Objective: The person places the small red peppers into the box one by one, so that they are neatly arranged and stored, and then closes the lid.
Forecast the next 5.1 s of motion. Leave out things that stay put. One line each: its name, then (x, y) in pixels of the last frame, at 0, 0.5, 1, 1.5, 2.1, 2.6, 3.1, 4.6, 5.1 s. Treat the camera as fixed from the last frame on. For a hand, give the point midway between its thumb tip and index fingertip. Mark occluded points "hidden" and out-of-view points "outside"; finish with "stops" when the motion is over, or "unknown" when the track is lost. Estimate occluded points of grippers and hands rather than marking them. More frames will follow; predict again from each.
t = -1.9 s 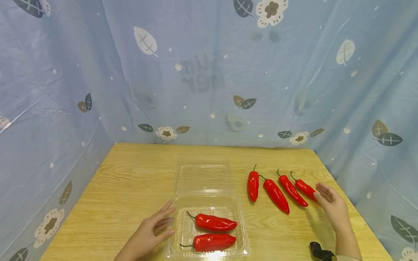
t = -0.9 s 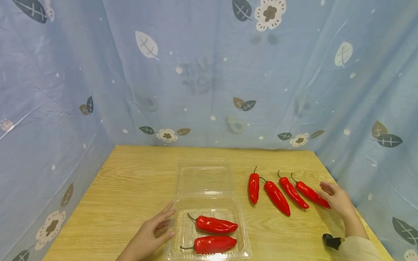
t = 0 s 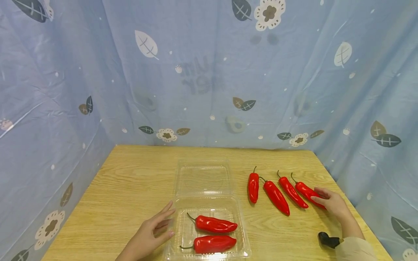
small red pepper: (310, 194) (311, 193) (313, 192) (311, 188) (301, 179) (279, 175) (257, 181) (218, 203) (214, 208)
right hand: (315, 193) (316, 193) (320, 193) (318, 188) (307, 180) (285, 175) (262, 181) (221, 204) (217, 208)

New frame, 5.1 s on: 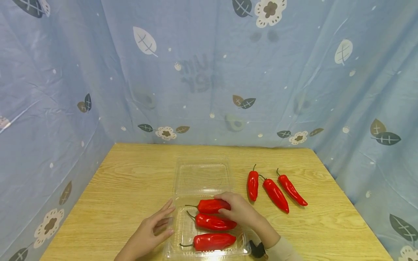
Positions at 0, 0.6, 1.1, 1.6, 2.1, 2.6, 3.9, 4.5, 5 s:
right hand: (217, 206) (216, 208) (216, 207) (218, 204) (228, 197) (247, 187) (299, 182) (297, 187) (293, 187)

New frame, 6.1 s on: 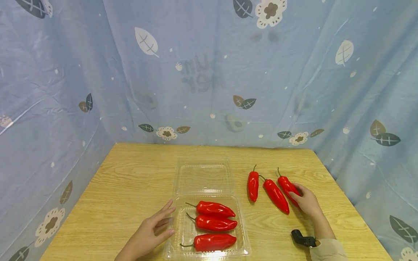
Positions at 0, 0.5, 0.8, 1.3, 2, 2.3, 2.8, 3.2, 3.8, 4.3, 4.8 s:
small red pepper: (290, 190) (290, 189) (291, 188) (288, 184) (273, 180) (263, 186) (246, 198) (232, 210) (223, 222) (218, 234) (217, 236)
right hand: (292, 190) (294, 190) (294, 188) (290, 182) (274, 181) (265, 185) (246, 198) (233, 210) (222, 223) (218, 236) (216, 238)

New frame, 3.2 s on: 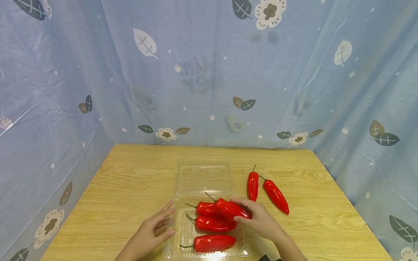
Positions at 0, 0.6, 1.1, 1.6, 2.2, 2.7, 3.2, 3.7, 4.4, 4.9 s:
small red pepper: (232, 210) (222, 223) (218, 234) (217, 236) (216, 239) stops
right hand: (233, 211) (222, 224) (218, 237) (216, 238) (215, 242) (216, 236) (228, 220) (246, 204) (259, 193) (272, 187)

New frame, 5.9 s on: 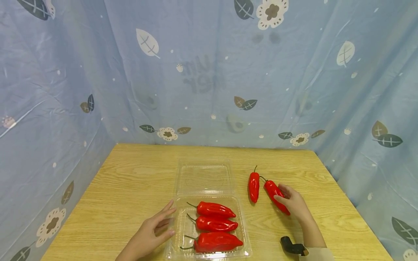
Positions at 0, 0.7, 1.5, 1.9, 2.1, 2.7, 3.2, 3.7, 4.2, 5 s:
small red pepper: (277, 196) (276, 196) (276, 196) (279, 196) (281, 197) (280, 196) (276, 195) (266, 196) (255, 199) (233, 207)
right hand: (278, 191) (279, 192) (279, 194) (281, 194) (283, 194) (282, 193) (277, 193) (267, 194) (255, 198) (233, 207)

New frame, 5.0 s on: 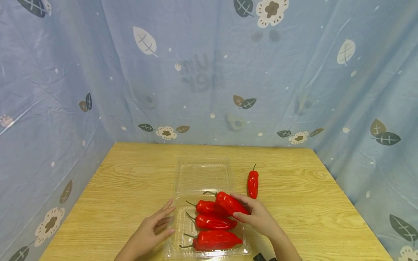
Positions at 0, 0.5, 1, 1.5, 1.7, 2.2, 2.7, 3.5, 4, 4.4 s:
small red pepper: (232, 205) (223, 210) (215, 212) (213, 217) (213, 219) (213, 223) stops
right hand: (232, 206) (222, 209) (216, 212) (211, 218) (211, 220) (211, 222) (211, 220) (216, 213) (224, 206) (234, 197)

